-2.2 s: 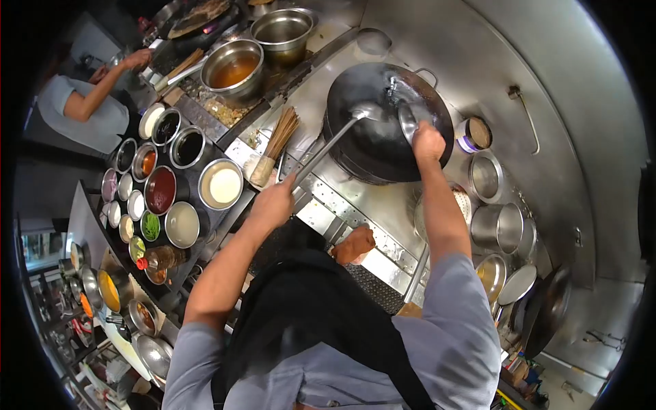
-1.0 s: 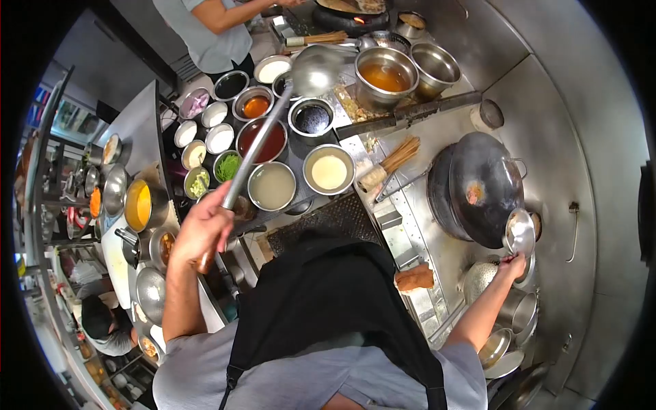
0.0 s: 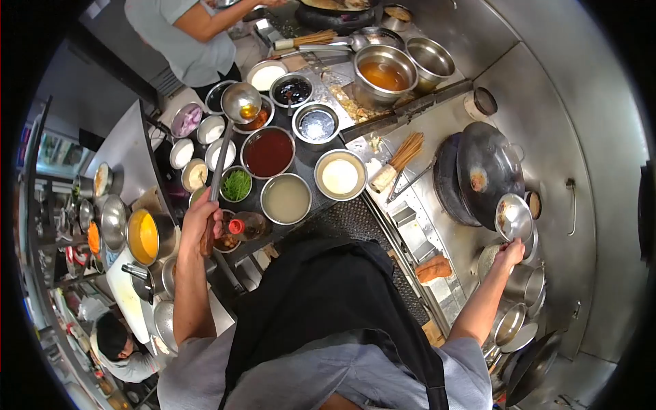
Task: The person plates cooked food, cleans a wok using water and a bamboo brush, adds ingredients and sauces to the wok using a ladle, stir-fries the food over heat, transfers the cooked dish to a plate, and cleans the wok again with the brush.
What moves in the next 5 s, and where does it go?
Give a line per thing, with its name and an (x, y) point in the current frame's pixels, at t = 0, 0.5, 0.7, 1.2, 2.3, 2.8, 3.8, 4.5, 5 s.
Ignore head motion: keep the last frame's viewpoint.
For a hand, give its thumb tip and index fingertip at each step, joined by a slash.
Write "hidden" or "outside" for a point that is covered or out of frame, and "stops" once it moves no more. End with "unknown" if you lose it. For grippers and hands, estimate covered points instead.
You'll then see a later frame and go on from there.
long steel ladle with wooden handle: (226, 143) (419, 156) (489, 191) (499, 191) (482, 174) (485, 190) (482, 202) (486, 176) (490, 194)
small steel bowl: (514, 218) (513, 201) (513, 195) (515, 195) (539, 197) (453, 377) outside hidden hidden
left hand: (215, 202)/(216, 185) (371, 226)/(372, 198) (457, 242)/(456, 215) (460, 239)/(465, 213) (433, 188)/(447, 174) (446, 188)/(456, 179) (446, 203)/(458, 191) (450, 184)/(461, 173) (455, 205)/(467, 192)
right hand: (517, 236)/(516, 242) (514, 216)/(513, 220) (513, 209)/(512, 213) (515, 207)/(513, 210) (537, 213)/(537, 216) (438, 386)/(439, 387) outside/(354, 401) (387, 346)/(381, 350) (404, 343)/(400, 346)

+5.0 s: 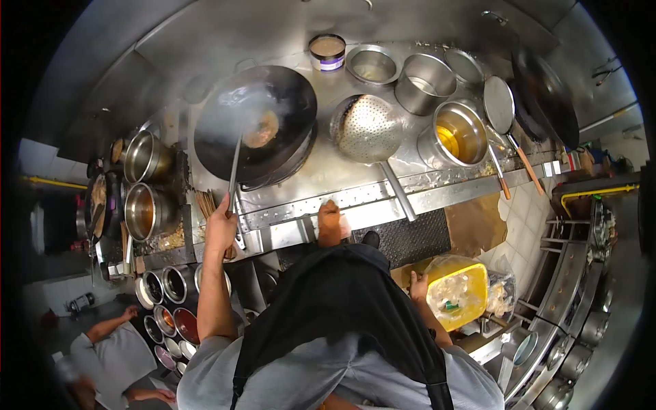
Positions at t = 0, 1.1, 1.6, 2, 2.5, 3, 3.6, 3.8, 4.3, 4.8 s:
long steel ladle with wooden handle: (237, 159) (447, 87) (436, 89) (310, 109) (205, 161) (211, 161) (378, 94) (366, 87) (246, 171) (223, 180)
left hand: (231, 218)/(226, 194) (440, 94)/(439, 96) (427, 100)/(423, 99) (288, 145)/(295, 129) (213, 206)/(208, 186) (207, 203)/(208, 185) (374, 123)/(365, 103) (363, 141)/(351, 110) (245, 222)/(238, 199) (226, 225)/(220, 205)
right hand: (412, 272)/(418, 273) (457, 278)/(457, 282) (454, 272)/(455, 276) (425, 272)/(430, 273) (404, 269)/(411, 269) (416, 263)/(422, 264) (431, 269)/(435, 272) (435, 268)/(437, 270) (429, 251)/(434, 252) (408, 269)/(414, 269)

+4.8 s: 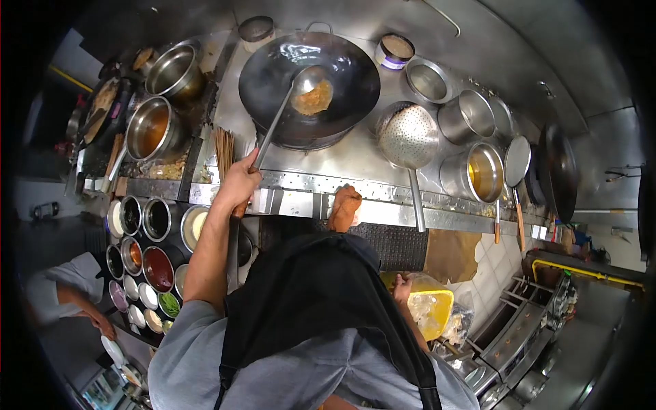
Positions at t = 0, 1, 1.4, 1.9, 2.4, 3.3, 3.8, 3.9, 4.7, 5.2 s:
long steel ladle with wooden handle: (274, 125) (259, 129) (268, 146) (212, 227) (150, 282) (151, 295) (151, 303) (150, 309) (150, 318) (152, 324)
small metal seasoning spoon: hidden hidden hidden (150, 341) (141, 320) (129, 291) (126, 307) (123, 317) (136, 323) (135, 342)
left hand: (259, 173)/(257, 149) (252, 185)/(246, 159) (297, 224)/(289, 199) (161, 349)/(159, 346) (154, 329)/(151, 329) (125, 298)/(127, 295) (124, 319)/(126, 315) (122, 330)/(124, 325) (136, 334)/(137, 330) (138, 352)/(138, 349)
right hand: (398, 274)/(401, 276) (379, 242)/(387, 236) (271, 199)/(266, 184) (259, 271)/(249, 252) (191, 325)/(186, 307) (178, 332)/(181, 318) (175, 329)/(176, 318) (171, 329)/(172, 321) (169, 332)/(170, 326) (165, 333)/(167, 327)

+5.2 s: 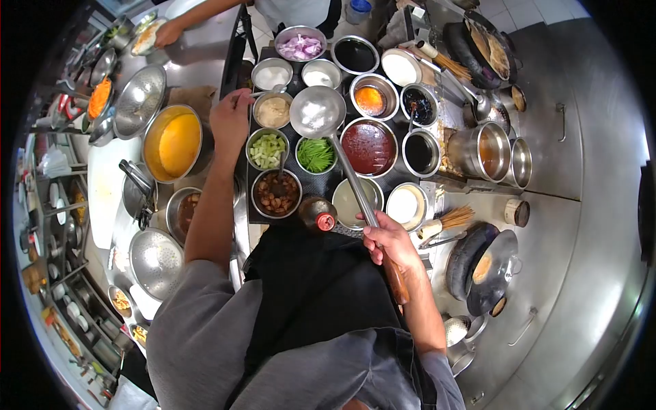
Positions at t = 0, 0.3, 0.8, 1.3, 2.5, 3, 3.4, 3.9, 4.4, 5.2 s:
long steel ladle with wooden handle: (354, 182) (360, 184) (364, 188) (402, 214) (484, 310) (481, 310) (484, 316) (485, 310) (485, 313) (473, 251)
small metal seasoning spoon: (266, 92) (268, 113) (266, 110) hidden hidden hidden hidden hidden hidden (309, 131)
plastic bottle with red cap: (318, 213) (318, 213) (318, 213) (318, 213) (342, 248) (500, 271) (504, 266) (505, 260) (468, 289) (318, 215)
left hand: (245, 95)/(246, 91) (258, 110)/(258, 109) (242, 108)/(247, 107) (269, 134)/(270, 121) (355, 251)/(334, 228) (493, 282)/(510, 259) (497, 271)/(507, 263) (497, 265)/(510, 255) (463, 304)/(474, 281) (324, 230)/(316, 203)
right hand: (366, 229)/(359, 219) (373, 239)/(366, 227) (376, 243)/(369, 231) (406, 273)/(396, 256) (469, 319)/(470, 316) (464, 324)/(469, 318) (467, 328)/(472, 321) (469, 321)/(475, 316) (462, 331)/(470, 325) (460, 290)/(466, 268)

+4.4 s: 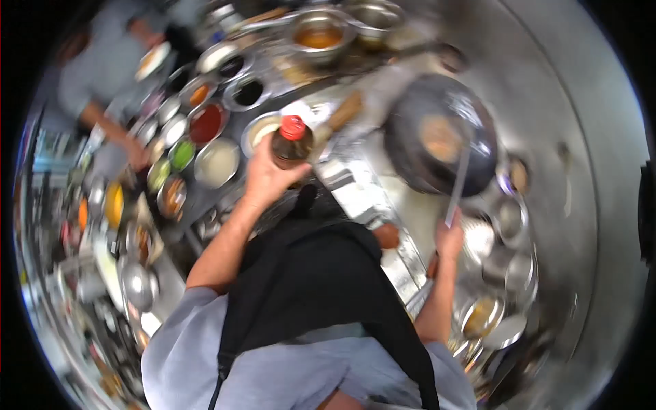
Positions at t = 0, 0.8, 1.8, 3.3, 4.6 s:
long steel ladle with wooden handle: (460, 179) (276, 110) (247, 105) (268, 79) (408, 158)
plastic bottle with red cap: (291, 146) (182, 188) stops
left hand: (308, 168)/(282, 131) (188, 195)/(175, 182) (185, 103)/(188, 98) (223, 86)/(225, 78) (339, 197)/(353, 187)
right hand: (444, 224)/(454, 209) (284, 154)/(292, 131) (247, 136)/(261, 121) (272, 113)/(276, 103) (377, 173)/(383, 160)

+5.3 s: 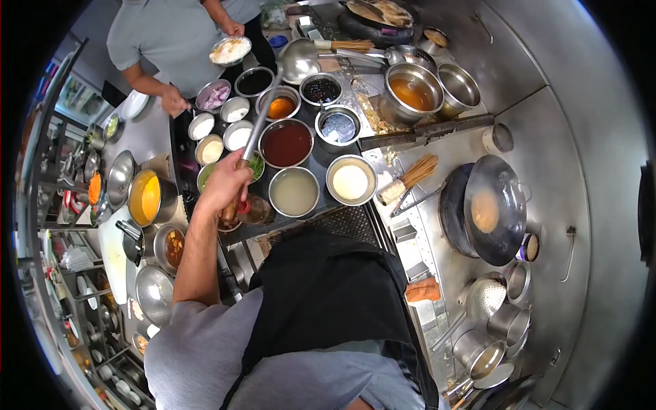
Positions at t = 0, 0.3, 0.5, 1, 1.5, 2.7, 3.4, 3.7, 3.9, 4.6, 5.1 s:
long steel ladle with wooden handle: (261, 121) (241, 111) (241, 112) (239, 108) (308, 114) (487, 203) (481, 202) (517, 242) (532, 294) (538, 328) (537, 321)
left hand: (250, 173)/(255, 155) (241, 150)/(242, 148) (242, 147)/(242, 147) (240, 143)/(240, 142) (279, 168)/(281, 161) (458, 213)/(468, 204) (444, 200)/(457, 193) (483, 261)/(487, 256) (498, 304)/(502, 299) (473, 310)/(474, 309) (467, 309)/(470, 306)
right hand: (389, 292)/(394, 285) (389, 304)/(397, 299) (387, 304)/(395, 300) (384, 309)/(391, 305) (390, 318)/(396, 314) (367, 340)/(372, 341) (381, 338)/(385, 338) (466, 300)/(463, 294) (494, 312)/(498, 305) (506, 348)/(510, 344) (507, 339)/(510, 336)

